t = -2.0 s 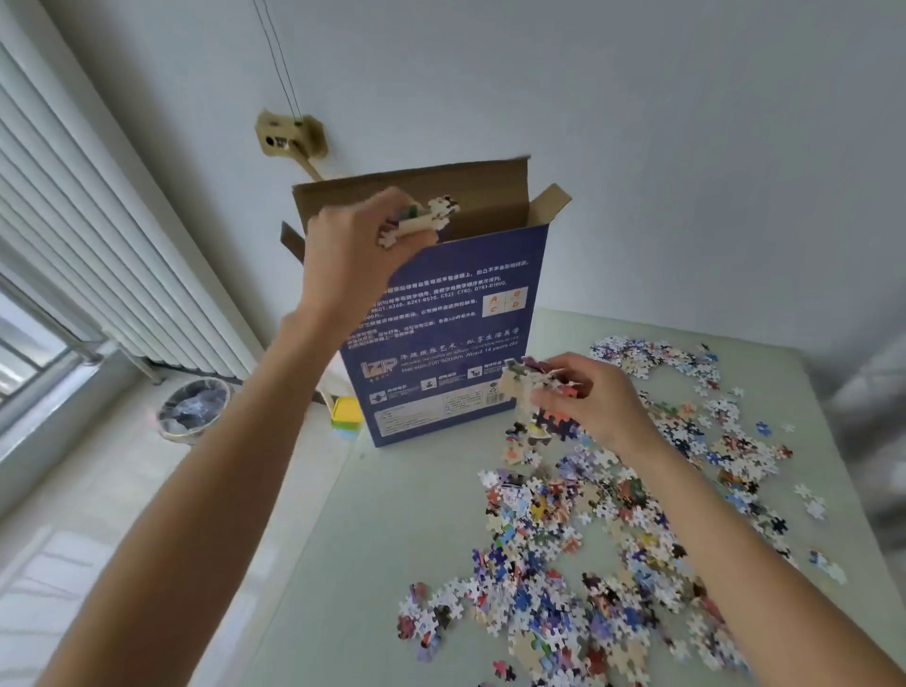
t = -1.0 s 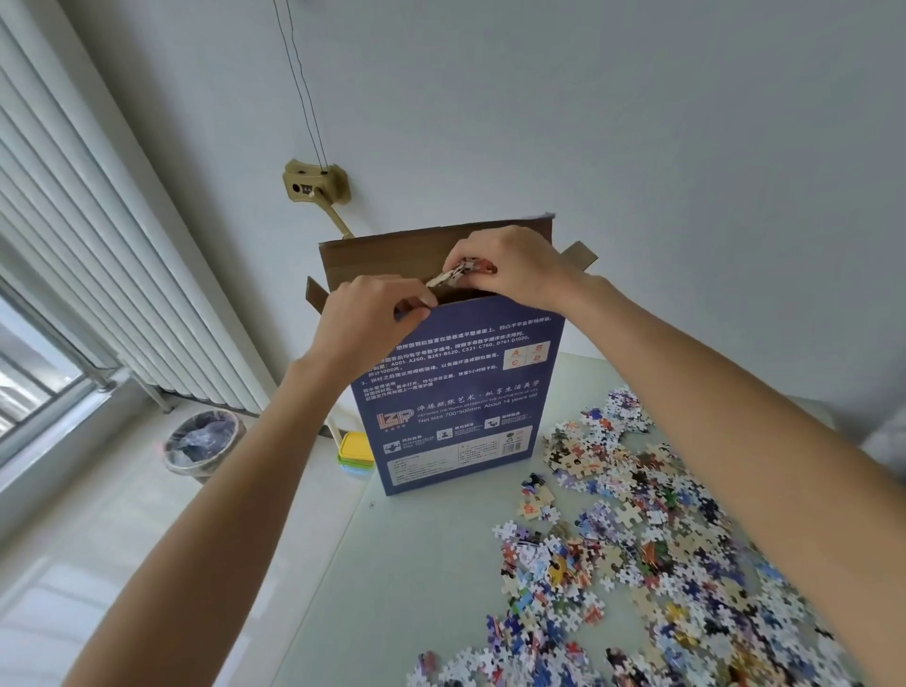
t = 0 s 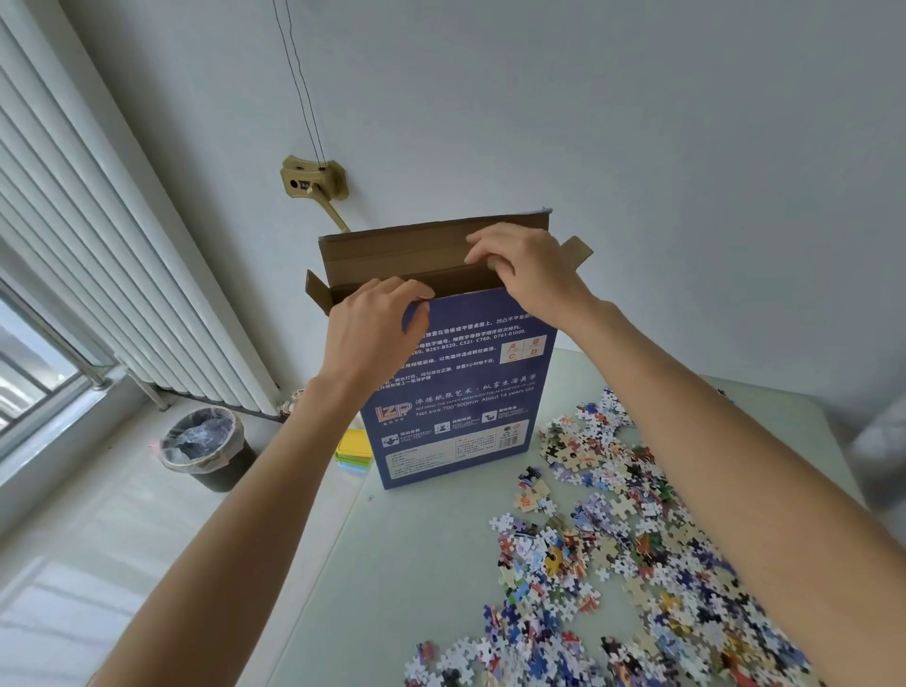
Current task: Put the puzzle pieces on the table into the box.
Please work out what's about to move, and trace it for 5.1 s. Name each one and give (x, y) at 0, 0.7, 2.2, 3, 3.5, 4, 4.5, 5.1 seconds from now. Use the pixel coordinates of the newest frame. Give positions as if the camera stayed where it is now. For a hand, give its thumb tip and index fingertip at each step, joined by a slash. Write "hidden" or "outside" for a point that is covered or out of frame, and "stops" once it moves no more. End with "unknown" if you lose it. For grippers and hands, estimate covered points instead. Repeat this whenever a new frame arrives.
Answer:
pile of loose puzzle pieces: (616, 555) (616, 555) (616, 555) (676, 493) (673, 587) (674, 597) (674, 597) (673, 637)
left hand: (426, 300)/(428, 290) (528, 383)/(535, 368) (635, 516)/(618, 524) (614, 400)/(595, 379) (640, 498)/(640, 489) (631, 411)/(624, 386) (664, 461)/(662, 439) (630, 598)/(627, 573)
right hand: (493, 256)/(473, 260) (587, 418)/(570, 408) (681, 542)/(661, 539) (659, 388)/(650, 373) (665, 517)/(644, 501) (733, 453)/(726, 432) (716, 489)/(698, 464) (666, 618)/(651, 578)

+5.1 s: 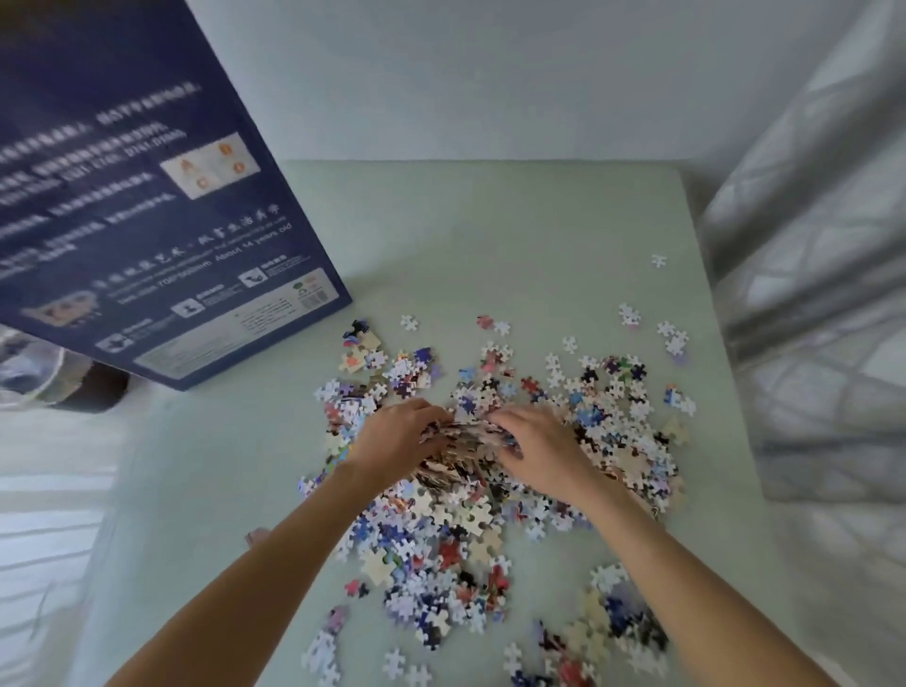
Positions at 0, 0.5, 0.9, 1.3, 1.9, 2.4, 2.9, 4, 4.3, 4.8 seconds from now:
handful of puzzle pieces: hidden hidden (439, 444) (439, 435) (408, 442) (340, 446) outside hidden hidden hidden
handful of puzzle pieces: hidden hidden (479, 442) (485, 430) (492, 432) (476, 415) (213, 86) outside outside hidden
pile of loose puzzle pieces: (481, 467) (486, 465) (477, 418) stops
left hand: (452, 436)/(455, 409) (452, 483)/(452, 418) (447, 449)/(450, 420) (440, 449)/(445, 418) (414, 443)/(415, 433) (364, 450)/(364, 439) outside outside outside outside
right hand: (486, 445)/(476, 409) (469, 482)/(470, 417) (481, 460)/(477, 430) (485, 436)/(485, 410) (490, 428)/(491, 407) (466, 422)/(461, 390) (187, 80)/(209, 45) outside outside outside

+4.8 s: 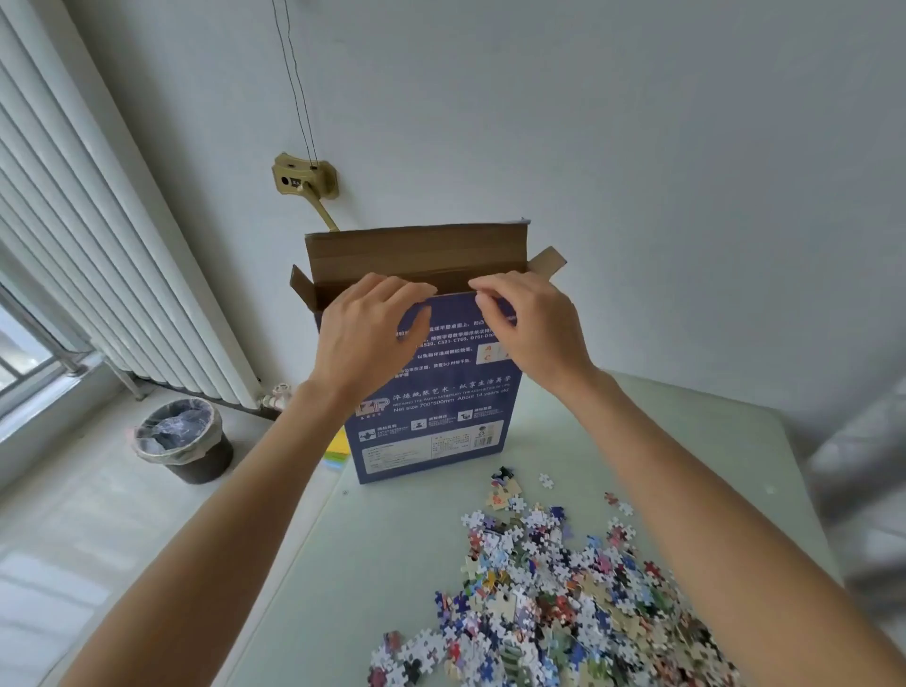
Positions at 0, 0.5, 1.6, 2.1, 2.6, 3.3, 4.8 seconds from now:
handful of puzzle pieces: hidden hidden hidden hidden (518, 643) (494, 637) hidden
handful of puzzle pieces: hidden hidden hidden hidden (587, 651) (599, 632) (482, 238)
left hand: (425, 305)/(427, 290) (530, 616)/(529, 566) outside/(532, 594) outside/(526, 617) (528, 658)/(523, 612) (508, 665)/(497, 619) (424, 277)/(429, 264)
right hand: (475, 298)/(476, 281) (612, 633)/(598, 606) outside/(621, 605) outside/(573, 630) (585, 670)/(580, 628) (594, 638)/(593, 604) (469, 241)/(466, 223)

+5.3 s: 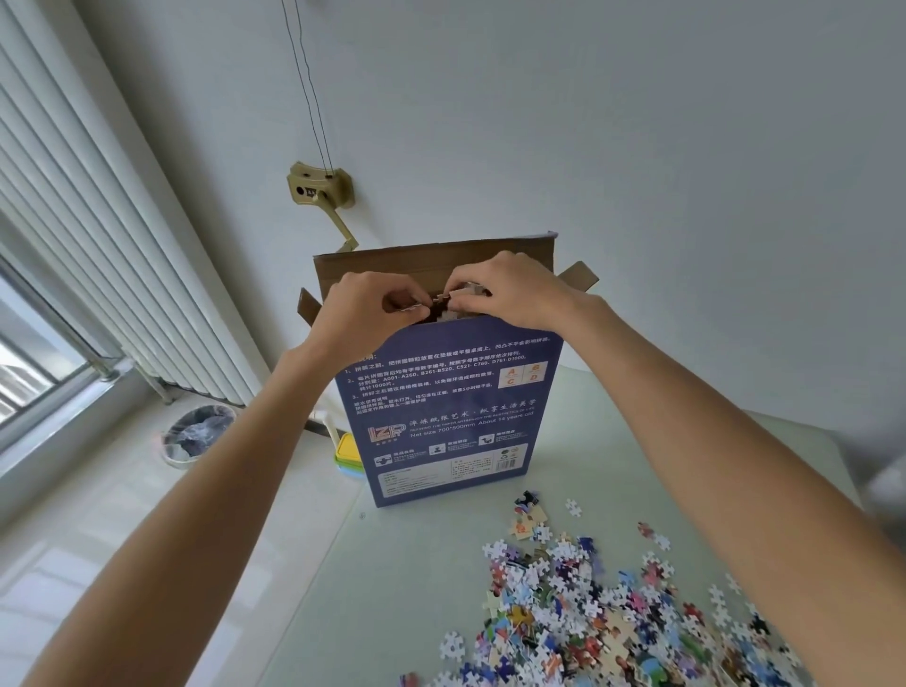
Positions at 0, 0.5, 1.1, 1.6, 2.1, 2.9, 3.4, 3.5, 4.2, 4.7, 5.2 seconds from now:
handful of puzzle pieces: (462, 296) (442, 310) hidden hidden hidden hidden hidden hidden hidden hidden hidden
handful of puzzle pieces: hidden hidden hidden hidden hidden (556, 665) (530, 654) (524, 650) (530, 654) (483, 352) (440, 295)
handful of puzzle pieces: hidden hidden hidden hidden hidden (598, 667) (614, 671) (619, 672) (629, 666) (624, 448) (531, 261)
left hand: (424, 307)/(430, 305) (394, 294)/(422, 286) (430, 317)/(433, 307) (548, 565)/(556, 532) outside/(550, 606) outside/(568, 617) (541, 669)/(538, 627) (536, 665)/(536, 626) (549, 668)/(551, 648) (501, 358)/(506, 337) (452, 304)/(457, 289)
right hand: (446, 297)/(447, 295) (452, 298)/(446, 305) (451, 281)/(452, 281) (593, 608)/(589, 569) outside/(599, 615) outside/(584, 623) (604, 675)/(606, 649) (606, 677)/(609, 652) (617, 674)/(614, 653) (598, 446)/(602, 428) (509, 257)/(513, 246)

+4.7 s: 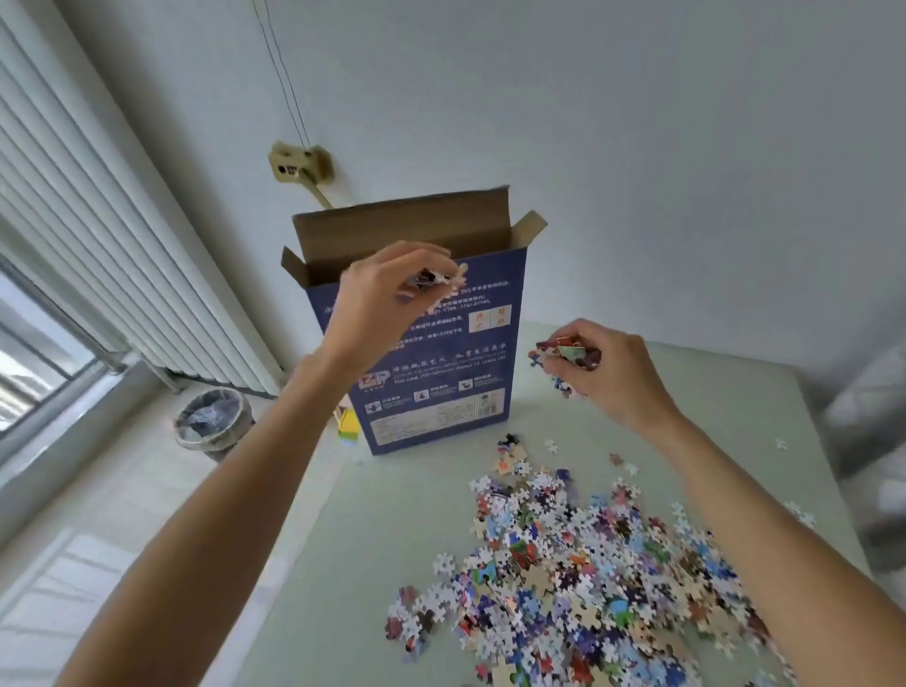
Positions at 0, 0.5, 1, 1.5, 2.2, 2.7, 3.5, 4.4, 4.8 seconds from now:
handful of puzzle pieces: (436, 282) (407, 247) hidden hidden hidden hidden hidden hidden hidden
handful of puzzle pieces: (563, 360) (481, 208) (439, 241) hidden hidden hidden hidden hidden hidden
left hand: (450, 285)/(455, 268) (419, 254)/(422, 242) (405, 270)/(410, 263) (399, 272)/(409, 267) (398, 265)/(403, 248) (495, 440)/(496, 411) (511, 628)/(503, 552) (508, 607)/(500, 566) (497, 596)/(499, 564)
right hand: (542, 359)/(546, 345) (460, 206)/(464, 197) (422, 255)/(428, 250) (406, 251)/(397, 259) (434, 240)/(426, 234) (562, 512)/(553, 482) (557, 597)/(566, 551) (564, 594)/(558, 558) (578, 591)/(571, 556)

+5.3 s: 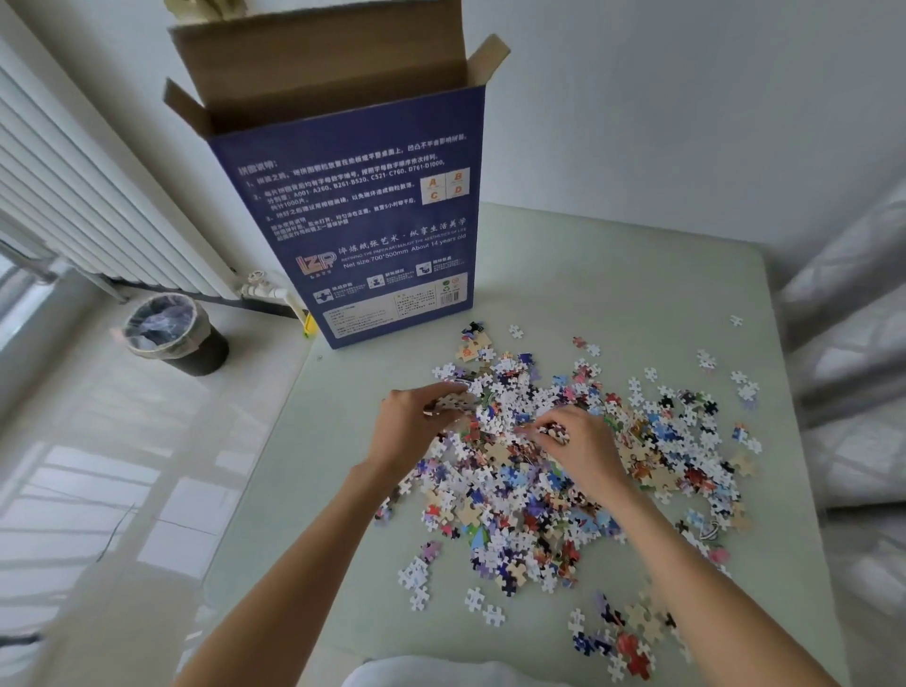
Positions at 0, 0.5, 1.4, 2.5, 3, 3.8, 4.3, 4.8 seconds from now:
handful of puzzle pieces: (450, 404) (347, 67) (320, 114) hidden hidden hidden hidden hidden
handful of puzzle pieces: (549, 431) (514, 175) (363, 71) hidden hidden hidden hidden hidden
left hand: (460, 413)/(463, 384) (342, 76)/(340, 23) (336, 121)/(334, 115) (320, 83)/(330, 82) (448, 367)/(453, 342) (483, 527)/(459, 463) (457, 500)/(455, 467) (484, 502)/(477, 452)
right hand: (533, 435)/(532, 425) (487, 162)/(486, 151) (356, 79)/(352, 74) (384, 95)/(386, 78) (528, 415)/(521, 387) (520, 515)/(552, 455) (515, 507)/(528, 464) (503, 493)/(514, 467)

